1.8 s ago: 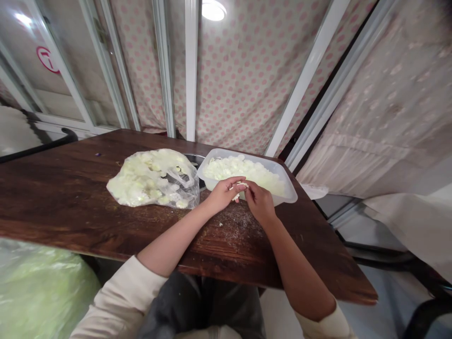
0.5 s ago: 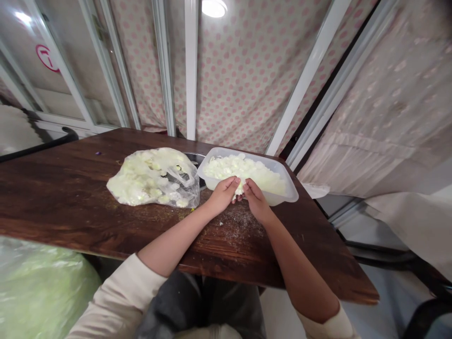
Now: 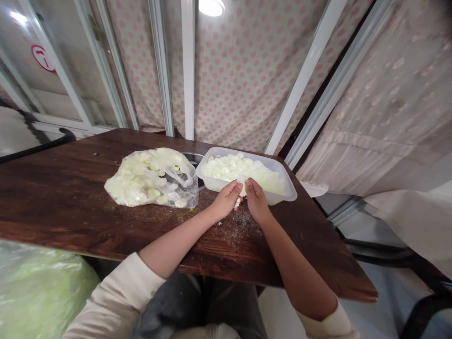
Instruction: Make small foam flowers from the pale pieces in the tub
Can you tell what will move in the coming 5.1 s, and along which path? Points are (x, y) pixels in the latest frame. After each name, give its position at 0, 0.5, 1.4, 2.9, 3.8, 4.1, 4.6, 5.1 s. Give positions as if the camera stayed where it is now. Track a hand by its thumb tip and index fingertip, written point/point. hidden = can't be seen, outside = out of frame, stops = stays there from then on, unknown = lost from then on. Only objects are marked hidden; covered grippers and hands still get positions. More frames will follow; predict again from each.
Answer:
left hand: (245, 183)/(244, 191) (244, 183)/(246, 194) (238, 180)/(238, 194) (240, 178)/(238, 195) (240, 179)/(239, 193) (245, 182)/(241, 197) (240, 181)/(238, 196) (238, 181)/(235, 196)
right hand: (246, 180)/(246, 191) (243, 182)/(243, 191) (237, 186)/(235, 192) (240, 183)/(238, 192) (238, 184)/(238, 191) (243, 179)/(242, 190) (240, 182)/(239, 192) (237, 184)/(237, 194)

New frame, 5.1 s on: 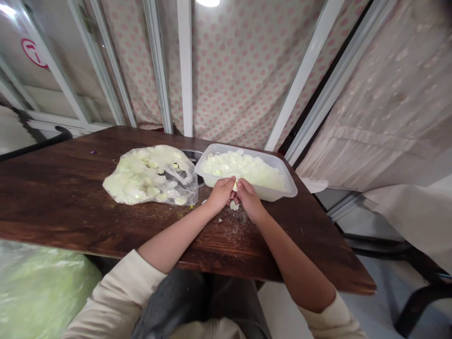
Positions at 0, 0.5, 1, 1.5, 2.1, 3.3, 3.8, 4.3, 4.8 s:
small pale foam flower: (235, 186) (238, 183) (242, 188) (244, 188) (240, 188) (246, 183) (248, 184) (245, 182) hidden
round pale foam petal: (234, 205) (234, 205) (234, 205) (234, 205) (234, 205) (234, 205) (234, 205) (224, 195) (222, 194)
left hand: (238, 178)/(235, 193) (242, 187)/(237, 191) (242, 179)/(238, 192) (245, 182)/(239, 194) (243, 180)/(237, 186) (241, 197)/(242, 177) (236, 212)/(238, 203) (219, 190)/(216, 192) (221, 197)/(218, 196)
right hand: (237, 181)/(237, 191) (239, 179)/(242, 187) (242, 177)/(240, 186) (244, 176)/(243, 187) (240, 180)/(241, 186) (249, 178)/(249, 183) (249, 176)/(248, 183) (245, 179)/(245, 184) (243, 180)/(243, 185)

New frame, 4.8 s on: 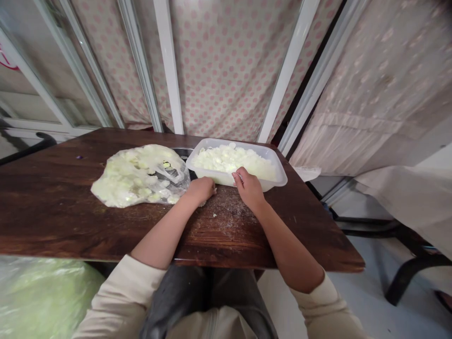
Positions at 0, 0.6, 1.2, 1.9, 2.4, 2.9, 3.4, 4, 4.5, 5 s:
translucent plastic tub of foam petals: (236, 163) (236, 163) (236, 163) (237, 162) (232, 173) stops
left hand: (214, 193)/(211, 192) (191, 197)/(192, 197) (198, 211)/(198, 210) (214, 166)/(210, 167) (213, 167)/(209, 153) (237, 186)/(236, 179) (222, 171)/(218, 170) (232, 176)/(228, 178) (233, 177)/(229, 186) (220, 174)/(215, 164)
right hand: (233, 174)/(234, 179) (232, 176)/(234, 180) (231, 177)/(233, 181) (234, 173)/(234, 178) (238, 171)/(238, 176) (234, 175)/(238, 185) (238, 171)/(238, 180) (235, 173)/(234, 180) (233, 174)/(241, 185) (237, 170)/(243, 182)

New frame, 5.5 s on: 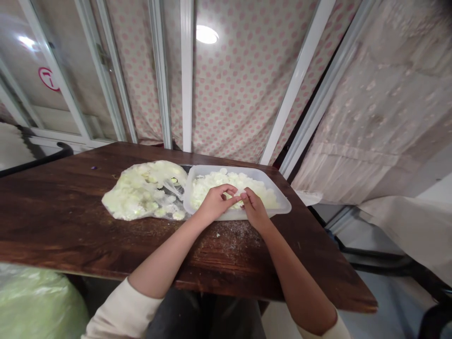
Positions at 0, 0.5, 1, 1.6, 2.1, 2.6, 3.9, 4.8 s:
left hand: (241, 197)/(238, 193) (225, 190)/(221, 182) (242, 196)/(240, 193) (240, 194)/(235, 194) (242, 197)/(235, 195) (239, 192)/(234, 190) (236, 193)/(235, 194) (237, 194)/(237, 198)
right hand: (242, 193)/(243, 201) (240, 194)/(241, 201) (240, 193)/(247, 203) (244, 191)/(250, 202) (242, 193)/(247, 202) (238, 196)/(241, 201) (240, 194)/(233, 191) (236, 199)/(246, 204)

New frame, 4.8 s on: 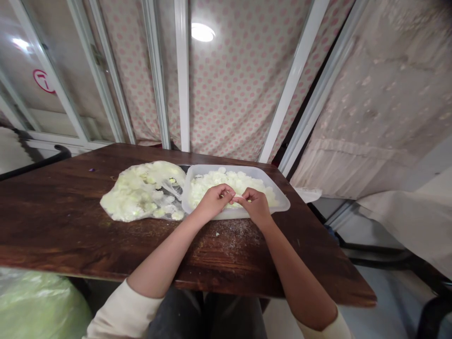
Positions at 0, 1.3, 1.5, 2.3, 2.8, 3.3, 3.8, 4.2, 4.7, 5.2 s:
small pale foam flower: (236, 198) (236, 196) (236, 197) (240, 196) (241, 195) (237, 196) (223, 198) (225, 195) (226, 193) (218, 190)
left hand: (235, 193)/(235, 197) (238, 198)/(235, 195) (235, 195)/(234, 198) (232, 192)/(231, 199) (232, 194)/(228, 200) (235, 195)/(229, 202) (231, 201)/(231, 200) (225, 192)/(227, 190) (225, 191)/(228, 194) (224, 189)/(223, 182)
right hand: (234, 198)/(244, 203) (239, 193)/(240, 198) (238, 193)/(239, 198) (236, 195)/(235, 201) (236, 194)/(236, 199) (238, 195)/(235, 198) (246, 189)/(248, 194) (245, 191)/(246, 188) (247, 189)/(249, 190) (241, 205)/(233, 215)

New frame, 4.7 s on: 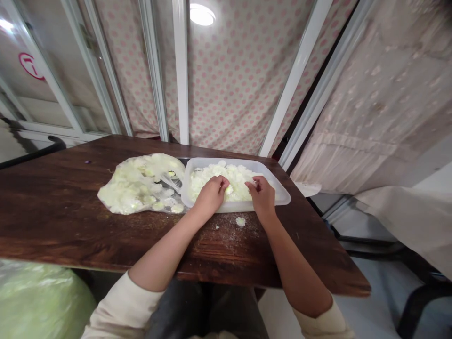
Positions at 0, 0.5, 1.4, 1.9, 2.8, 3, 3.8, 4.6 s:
small pale foam flower: (226, 187) (219, 184) (225, 185) (218, 179) (225, 184) (230, 189) stops
round pale foam petal: (241, 221) (241, 221) (237, 228) (235, 232) hidden hidden hidden hidden
left hand: (226, 185)/(228, 188) (224, 183)/(223, 176) (227, 182)/(223, 193) (221, 173)/(215, 186) (229, 179)/(224, 189) (232, 184)/(229, 190) (232, 188)/(233, 190) (231, 187)/(230, 192)
right hand: (248, 183)/(250, 184) (243, 199)/(233, 209) (247, 214)/(251, 216) (231, 227)/(235, 230) (244, 185)/(247, 180) (234, 191)/(234, 187) (231, 191)/(230, 186) (238, 188)/(234, 191)

